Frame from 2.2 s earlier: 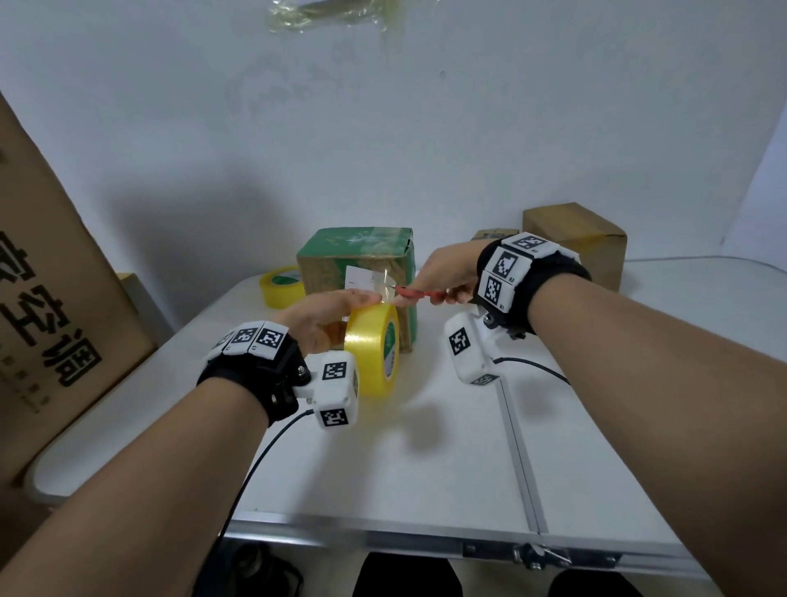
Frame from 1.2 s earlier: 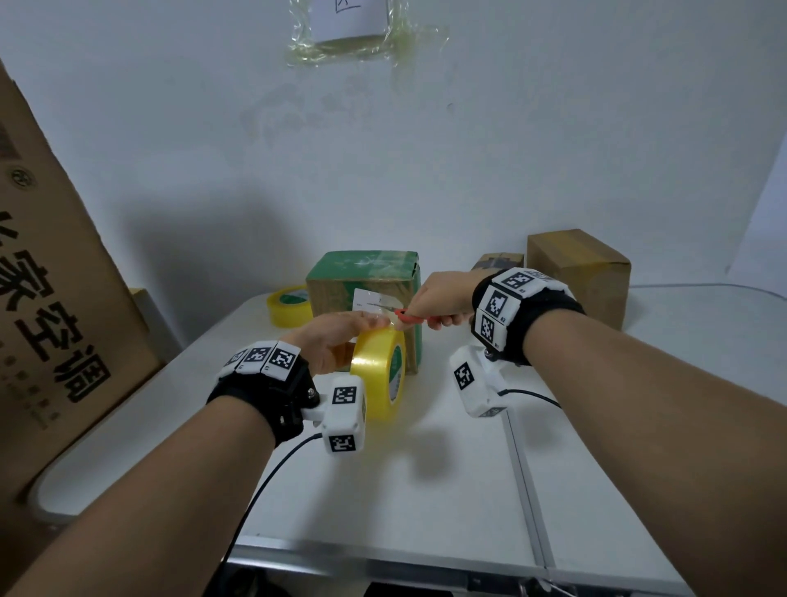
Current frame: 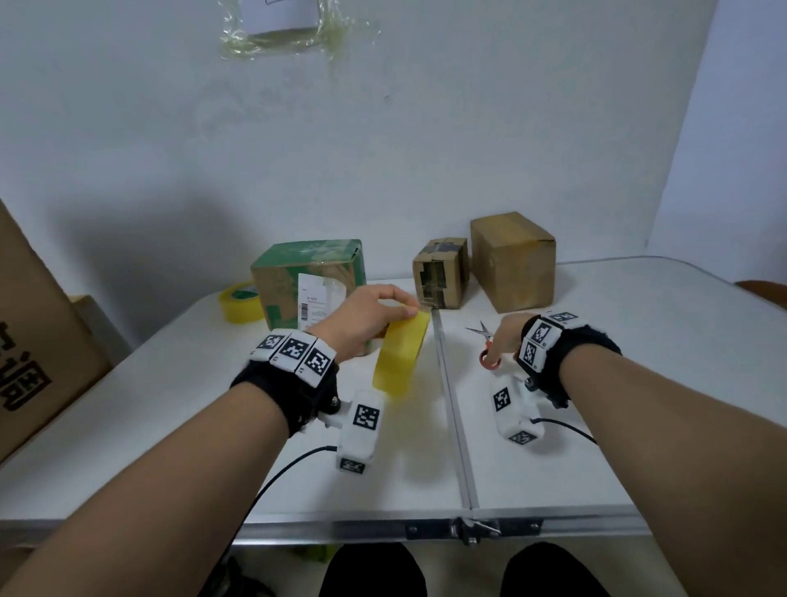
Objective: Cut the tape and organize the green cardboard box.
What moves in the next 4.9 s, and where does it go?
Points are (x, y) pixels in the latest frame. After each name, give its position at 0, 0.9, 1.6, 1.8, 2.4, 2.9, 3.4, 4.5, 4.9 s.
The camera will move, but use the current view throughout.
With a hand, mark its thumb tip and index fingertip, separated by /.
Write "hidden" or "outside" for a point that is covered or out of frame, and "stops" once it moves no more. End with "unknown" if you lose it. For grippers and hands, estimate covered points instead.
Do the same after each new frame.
yellow tape roll: (401, 352) (444, 378) (411, 358) stops
green cardboard box: (310, 291) (310, 291) (310, 291) (310, 291) (310, 291) (310, 291) (310, 291) (330, 298) (335, 305)
red-handled scissors: (488, 343) (513, 358) stops
left hand: (416, 311)/(418, 308) (475, 368)/(495, 329) (301, 252)/(307, 249) (301, 258)/(307, 249) (302, 261)/(305, 251) (302, 260)/(305, 249) (309, 267)/(306, 252) (315, 274)/(284, 261) (321, 284)/(291, 263)
right hand: (486, 357)/(503, 349) (511, 312)/(506, 322) (353, 223)/(348, 228) (332, 231)/(330, 238) (318, 264)/(333, 261) (327, 306)/(334, 248) (333, 300)/(333, 249) (325, 288)/(333, 242) (326, 277)/(335, 259)

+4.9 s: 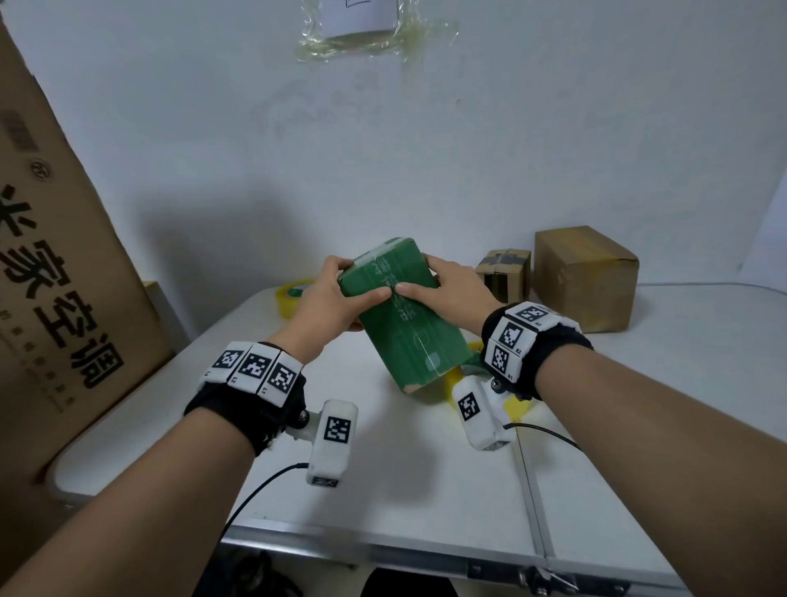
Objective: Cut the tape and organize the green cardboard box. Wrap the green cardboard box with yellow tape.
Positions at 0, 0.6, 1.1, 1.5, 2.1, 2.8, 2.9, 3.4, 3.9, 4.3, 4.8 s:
yellow tape roll: (480, 379) (480, 379) (480, 379) (480, 379) (496, 385) (510, 368) (509, 365) (507, 369) (504, 360) stops
green cardboard box: (405, 315) (408, 319) (395, 309) (388, 345) (415, 321) (415, 321) (415, 321) (415, 321) (390, 338) (415, 341) (422, 341)
left hand: (389, 291)/(358, 267) (392, 283)/(366, 267) (372, 260)/(346, 257) (393, 293)/(388, 277) (511, 339)/(520, 314) (522, 366)/(525, 307) (527, 362)/(524, 303) (530, 360)/(522, 304) (372, 283)/(381, 278) (428, 325)/(407, 284) (453, 316)/(413, 291)
right hand: (394, 284)/(402, 266) (396, 292)/(406, 269) (402, 290)/(410, 273) (425, 285)/(419, 298) (570, 358)/(555, 351) (541, 333)/(532, 340) (531, 335)/(526, 331) (531, 326)/(525, 327) (502, 307)/(497, 310) stops

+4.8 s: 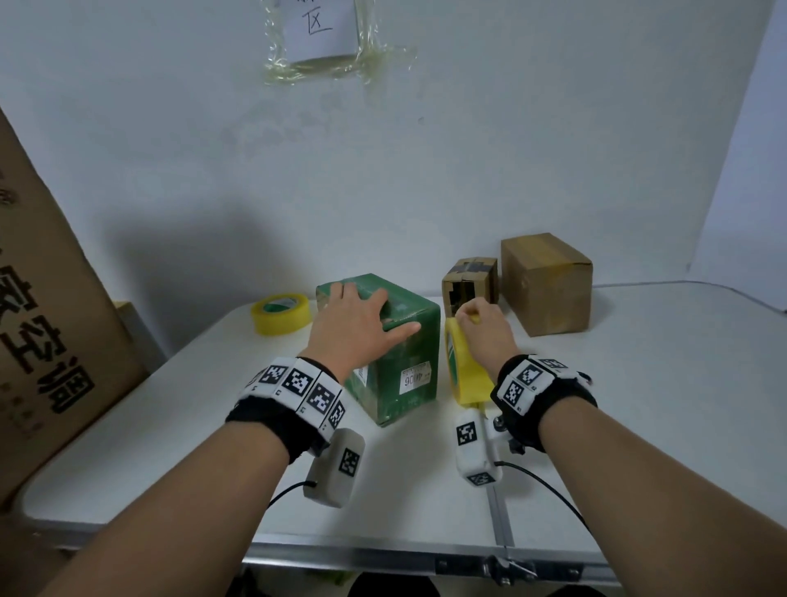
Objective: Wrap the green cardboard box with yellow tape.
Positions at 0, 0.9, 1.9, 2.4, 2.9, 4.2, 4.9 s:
yellow tape roll: (467, 361) (486, 378) (507, 391) (479, 271) (400, 264) (388, 270) (420, 283)
left hand: (415, 323)/(380, 301) (477, 312)/(490, 294) (494, 325)/(495, 334) (441, 212)/(432, 223) (316, 197)/(313, 209) (335, 274)/(331, 273) (351, 250)/(351, 255)
right hand: (462, 312)/(457, 313) (483, 322)/(467, 322) (508, 336)/(507, 377) (479, 197)/(487, 238) (377, 181)/(411, 204) (380, 202)/(398, 240) (417, 208)/(440, 255)

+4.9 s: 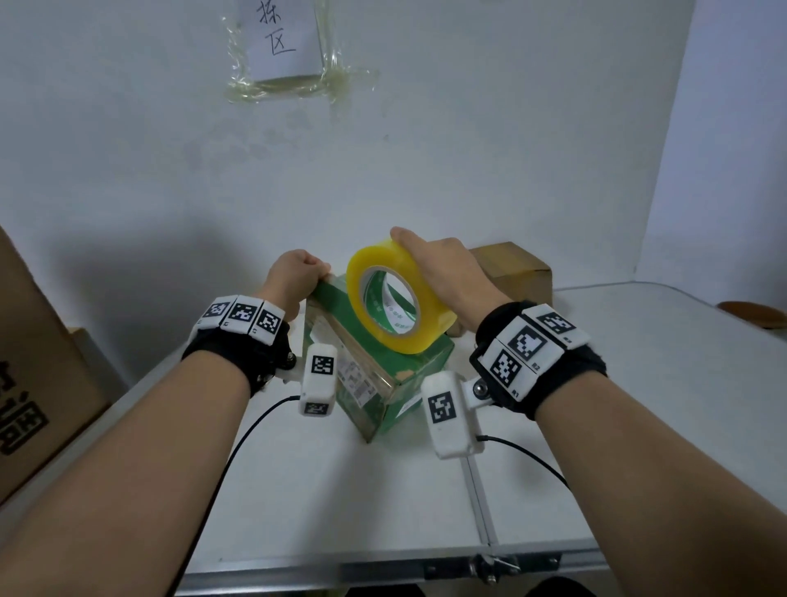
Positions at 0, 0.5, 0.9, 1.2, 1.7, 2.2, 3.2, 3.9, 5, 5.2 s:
yellow tape roll: (398, 297) (407, 302) (403, 300) (400, 300) (394, 295) (377, 283) (341, 276) (366, 315) (389, 417) (394, 427)
green cardboard box: (376, 358) (376, 358) (376, 358) (376, 358) (376, 358) (367, 357) (354, 364) (359, 374) (364, 351) (364, 351)
left hand: (326, 266)/(326, 270) (335, 274)/(333, 276) (333, 282)/(331, 282) (325, 299)/(324, 299) (331, 249)/(347, 279) (318, 259)/(331, 280) (358, 352)/(342, 313) (351, 354)/(327, 319) (350, 352)/(318, 310) (359, 356)/(323, 311)
right hand: (392, 226)/(415, 270) (407, 230)/(433, 268) (400, 227)/(421, 271) (398, 228)/(419, 272) (390, 221)/(401, 260) (371, 222)/(377, 245) (334, 232)/(327, 271) (357, 246)/(342, 289) (382, 353)/(366, 396) (387, 366)/(373, 405)

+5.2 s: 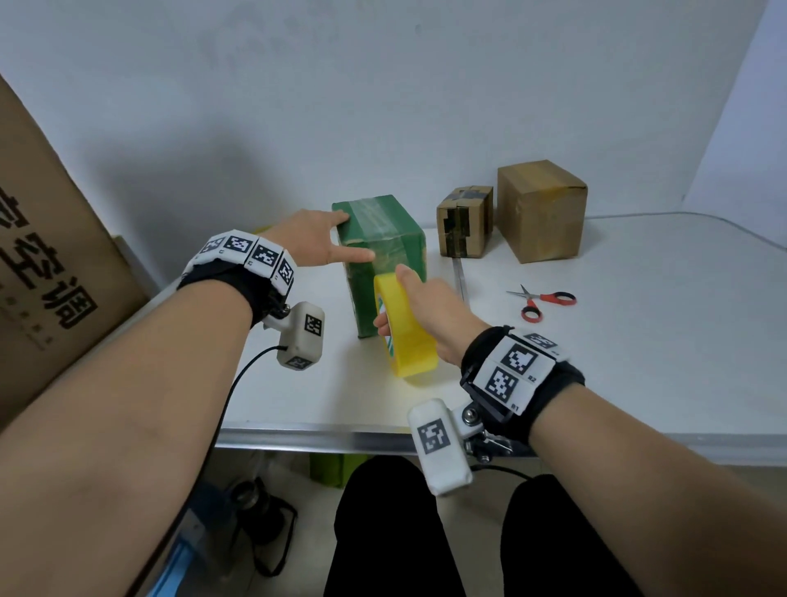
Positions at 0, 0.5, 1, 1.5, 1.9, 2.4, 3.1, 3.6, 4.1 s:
yellow tape roll: (405, 324) (401, 329) (404, 326) (408, 326) (408, 323) (407, 320) (388, 167) (385, 160) (381, 160)
green cardboard box: (379, 260) (379, 260) (379, 260) (379, 260) (379, 260) (374, 250) (405, 301) (402, 291) (401, 288)
left hand: (375, 256)/(342, 215) (376, 243)/(372, 225) (372, 215)/(373, 201) (399, 226)/(393, 207) (379, 203)/(387, 196) (379, 245)/(383, 210) (347, 184)/(354, 197) (379, 204)/(362, 221) (396, 257)/(365, 246)
right hand: (401, 265)/(386, 304) (387, 263)/(386, 298) (395, 269)/(389, 299) (396, 270)/(390, 292) (393, 266)/(388, 293) (396, 260)/(387, 285) (377, 76)/(376, 132) (378, 81)/(379, 136) (378, 95)/(369, 130)

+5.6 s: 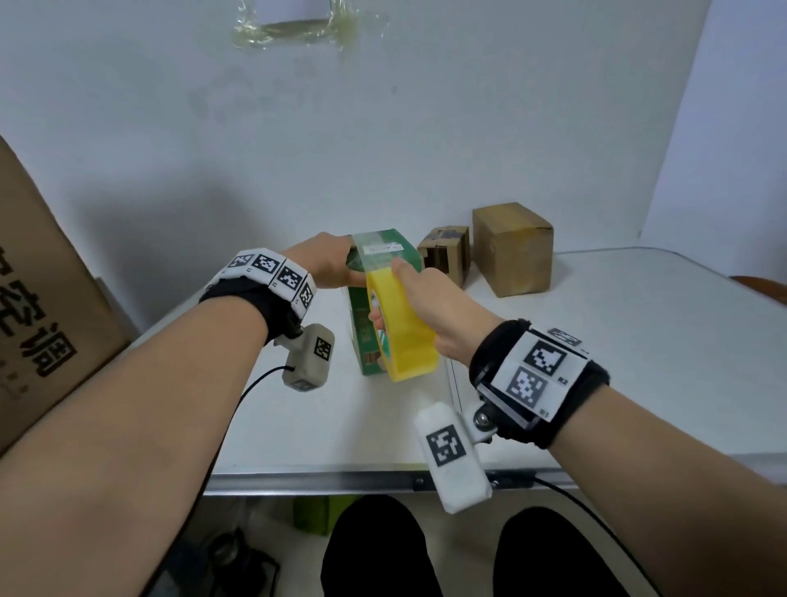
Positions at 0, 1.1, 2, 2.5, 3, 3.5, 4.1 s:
yellow tape roll: (400, 322) (399, 267) (405, 356) (400, 366) (406, 365) (409, 357) (393, 261)
green cardboard box: (382, 295) (379, 308) (384, 299) (381, 295) (381, 295) (372, 295) (380, 277)
left hand: (379, 278)/(365, 254) (373, 282)/(351, 266) (395, 290)/(362, 261) (345, 267)/(350, 260) (390, 250)/(389, 237) (393, 276)/(393, 242) (362, 218)/(369, 224)
right hand: (396, 259)/(378, 291) (389, 196)/(375, 234) (390, 302)/(391, 321) (379, 305)/(384, 328) (393, 308)/(390, 326) (395, 300)/(384, 329) (384, 212)/(380, 248)

